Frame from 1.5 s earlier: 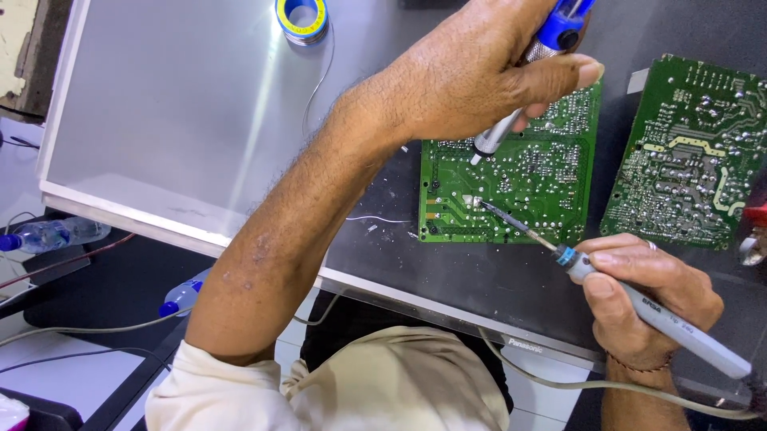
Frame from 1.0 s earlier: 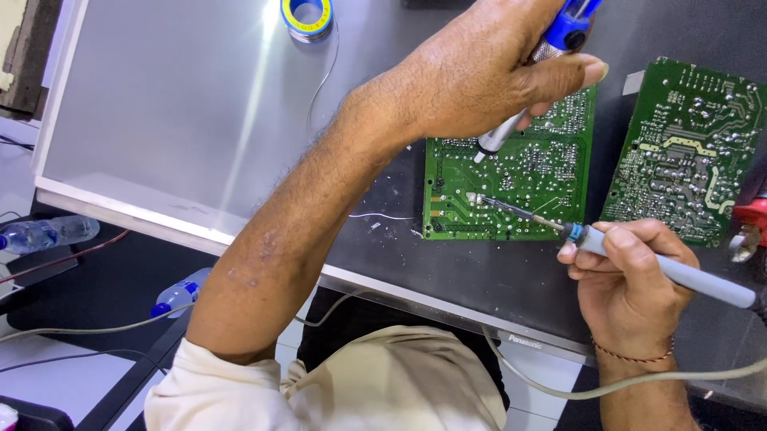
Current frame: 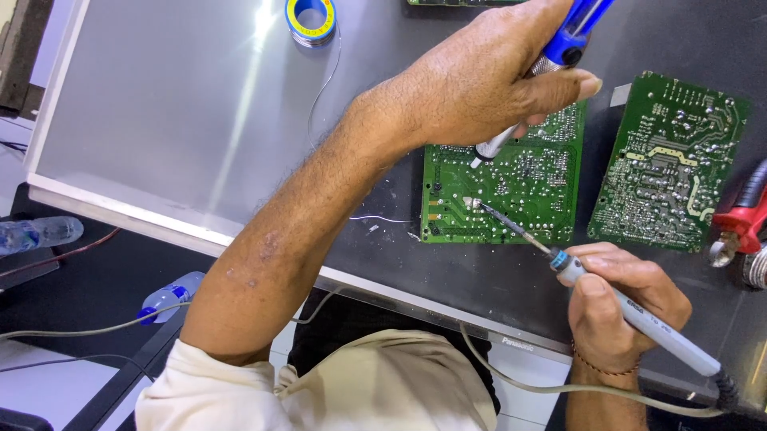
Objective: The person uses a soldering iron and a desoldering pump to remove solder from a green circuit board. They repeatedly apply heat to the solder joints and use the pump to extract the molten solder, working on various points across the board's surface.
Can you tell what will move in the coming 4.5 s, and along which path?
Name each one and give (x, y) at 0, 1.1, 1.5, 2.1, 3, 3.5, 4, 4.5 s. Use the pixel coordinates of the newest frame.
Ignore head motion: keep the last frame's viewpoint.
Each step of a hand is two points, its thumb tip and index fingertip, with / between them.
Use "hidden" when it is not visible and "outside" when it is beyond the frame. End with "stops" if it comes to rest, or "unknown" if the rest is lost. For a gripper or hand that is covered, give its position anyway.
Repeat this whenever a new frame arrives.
grey soldering iron: (605, 295) (638, 338) (632, 334) (630, 336) (623, 331) stops
blue and silver desoldering pump: (550, 62) (603, 76) (611, 105) (602, 117) (600, 117) (600, 118) (602, 121) (605, 122)
left hand: (588, 83)/(594, 41) (666, 79)/(625, 94) (663, 112)/(622, 107) (646, 132)/(623, 117) (646, 136)/(618, 119) (646, 140)/(617, 120) (651, 142)/(621, 122) (653, 142)/(626, 127)
right hand: (590, 274)/(594, 266) (633, 323)/(630, 313) (625, 319)/(626, 311) (619, 319)/(622, 309) (612, 311)/(615, 304) stops

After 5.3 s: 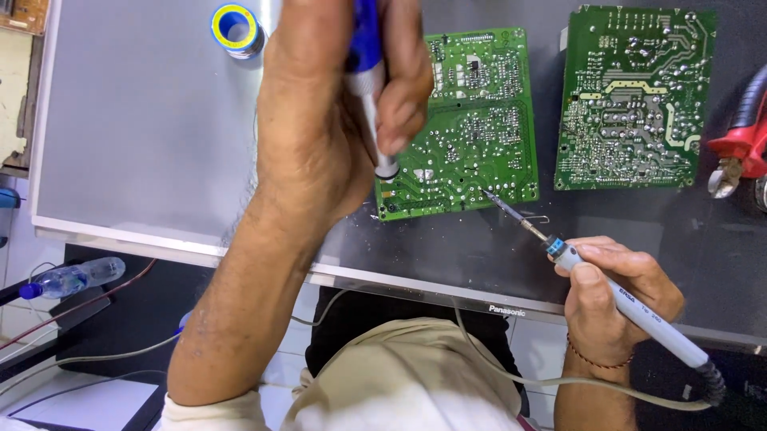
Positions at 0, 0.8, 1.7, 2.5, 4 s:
grey soldering iron: (597, 281) (598, 282) (597, 281) (599, 284) (610, 289)
blue and silver desoldering pump: (366, 78) (281, 103) (338, 67) (467, 100) (425, 86)
right hand: (584, 265)/(585, 253) (582, 262)/(587, 252) (581, 260)/(588, 254) (584, 263)/(588, 257) (604, 276)/(605, 266)

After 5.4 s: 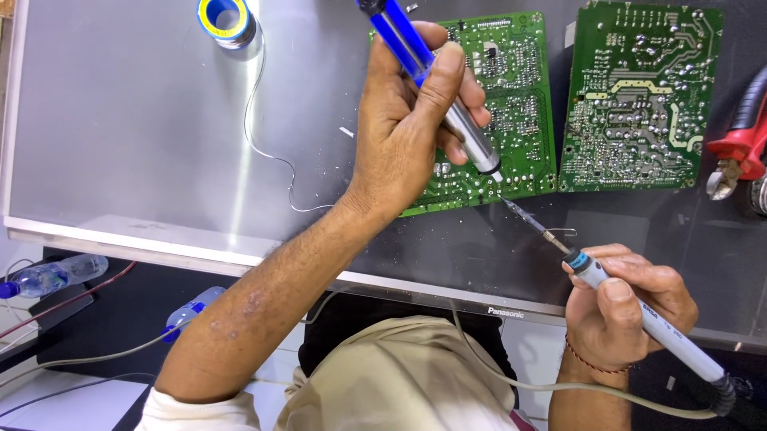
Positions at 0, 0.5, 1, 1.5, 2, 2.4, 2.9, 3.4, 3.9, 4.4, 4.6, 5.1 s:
grey soldering iron: (617, 296) (632, 298) (636, 300) (626, 299) (612, 288) (613, 289) (614, 289) (612, 286) (627, 294) (634, 299) (636, 291) (546, 324)
blue and silver desoldering pump: (440, 96) (402, 70) (500, 137) (465, 153) (472, 169) (475, 173) (477, 175) (475, 171) (473, 166) (411, 129) (339, 105) (127, 112)
left hand: (449, 59)/(442, 46) (424, 9)/(423, 24) (562, 146)/(520, 142) (503, 167)/(482, 164) (482, 180)/(477, 175) (469, 184)/(486, 172) (472, 186)/(491, 169) (461, 178)/(491, 160) (469, 178)/(492, 157) (465, 137)/(451, 126) (417, 74)/(408, 76) (140, 21)/(170, 50)
right hand: (611, 281)/(611, 269) (631, 283)/(631, 277) (632, 282)/(633, 275) (617, 279)/(614, 270) (598, 266)/(599, 257) (599, 268)/(600, 257) (600, 269)/(600, 258) (599, 264)/(599, 255) (622, 275)/(620, 266) (627, 282)/(627, 277) (651, 281)/(630, 272) (539, 326)/(560, 300)

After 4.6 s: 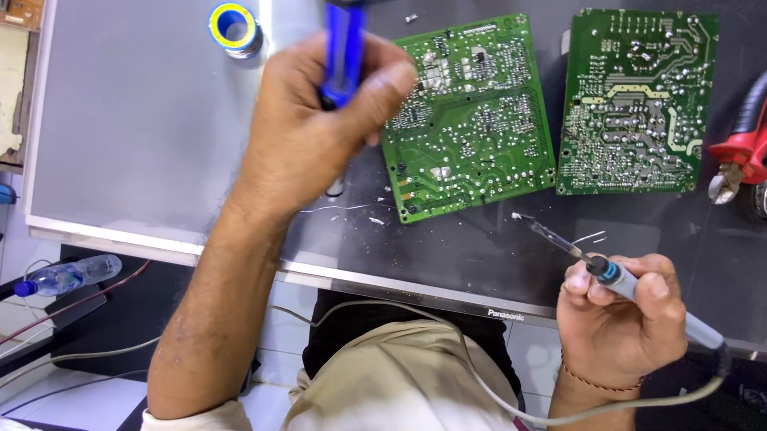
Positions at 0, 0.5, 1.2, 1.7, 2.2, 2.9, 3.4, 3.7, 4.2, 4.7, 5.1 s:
grey soldering iron: (633, 290) (540, 318) (646, 311) (629, 289) (613, 286) (618, 290) (614, 288) (603, 284) stops
blue and silver desoldering pump: (338, 105) (143, 109) (255, 69) (515, 59) (505, 74) (503, 81) (506, 88) (507, 89) (506, 90) (480, 51) (506, 53)
left hand: (412, 75)/(403, 78) (157, 26)/(183, 53) (268, 21)/(285, 4) (603, 16)/(551, 36) (565, 39)/(524, 40) (562, 53)/(536, 41) (566, 59)/(538, 44) (565, 62)/(537, 44) (564, 62)/(541, 41) outside/(528, 35) outside/(517, 47)
right hand: (648, 280)/(627, 271) (531, 319)/(554, 296) (644, 299)/(646, 292) (622, 273)/(627, 267) (607, 275)/(611, 267) (613, 275)/(616, 270) (604, 270)/(611, 268) (593, 269)/(602, 263) (595, 267)/(604, 263) (591, 264)/(602, 260) (595, 263)/(600, 257)

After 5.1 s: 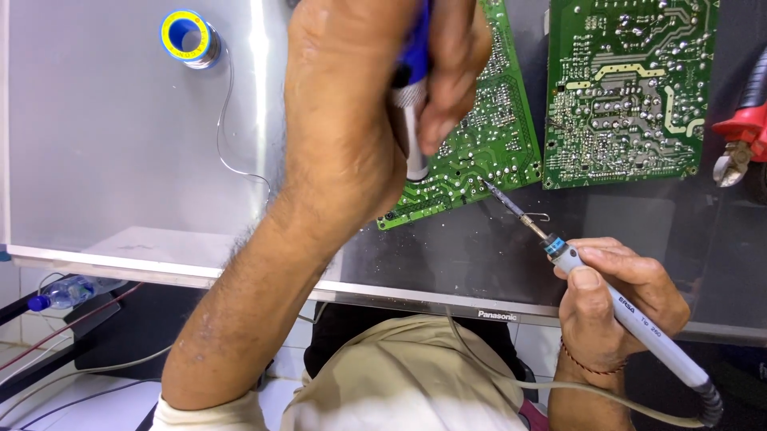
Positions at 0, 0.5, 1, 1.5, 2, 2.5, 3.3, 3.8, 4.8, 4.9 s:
blue and silver desoldering pump: (409, 86) (413, 109) (481, 85) (467, 73) (475, 96) (486, 107) (403, 60) (413, 80) (432, 92) (434, 95)
left hand: outside/(438, 66) outside/(441, 87) outside/(537, 49) (528, 41)/(512, 2) (531, 74)/(511, 21) (539, 95)/(519, 39) (415, 5)/outside (448, 43)/(419, 12) (472, 64)/(444, 2) (476, 70)/(448, 3)

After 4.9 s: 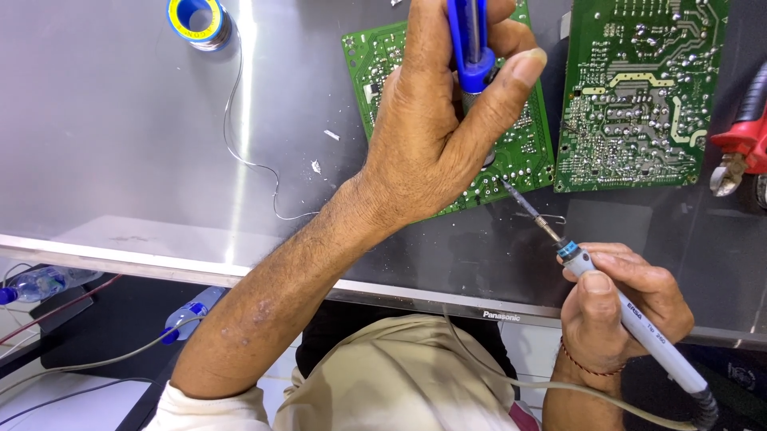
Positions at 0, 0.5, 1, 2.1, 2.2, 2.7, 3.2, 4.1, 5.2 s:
blue and silver desoldering pump: (476, 91) (478, 92) (480, 96) (481, 95) (482, 95) (482, 96) (483, 98) (482, 98) (432, 55)
left hand: (525, 67)/outside (527, 72)/(505, 8) (531, 74)/(509, 22) stops

